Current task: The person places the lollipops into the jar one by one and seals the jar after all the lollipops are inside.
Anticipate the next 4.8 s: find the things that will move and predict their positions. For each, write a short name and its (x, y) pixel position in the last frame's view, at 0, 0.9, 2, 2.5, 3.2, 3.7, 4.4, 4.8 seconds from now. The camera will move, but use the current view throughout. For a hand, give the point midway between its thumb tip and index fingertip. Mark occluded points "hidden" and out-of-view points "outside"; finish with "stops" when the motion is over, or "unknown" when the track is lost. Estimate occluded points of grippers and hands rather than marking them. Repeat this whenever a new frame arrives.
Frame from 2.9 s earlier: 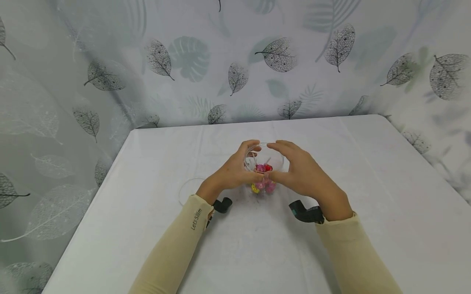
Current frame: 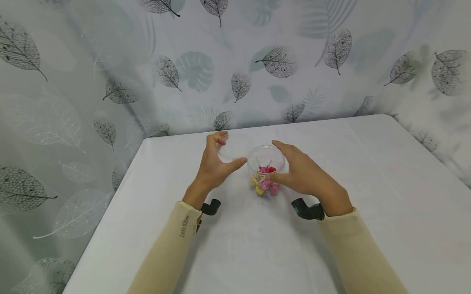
clear round plastic jar lid: (233, 148) (262, 158) stops
left hand: (237, 153) (263, 165) (263, 159) (262, 161) stops
right hand: (273, 159) (270, 163) (271, 163) (268, 167) (263, 166) stops

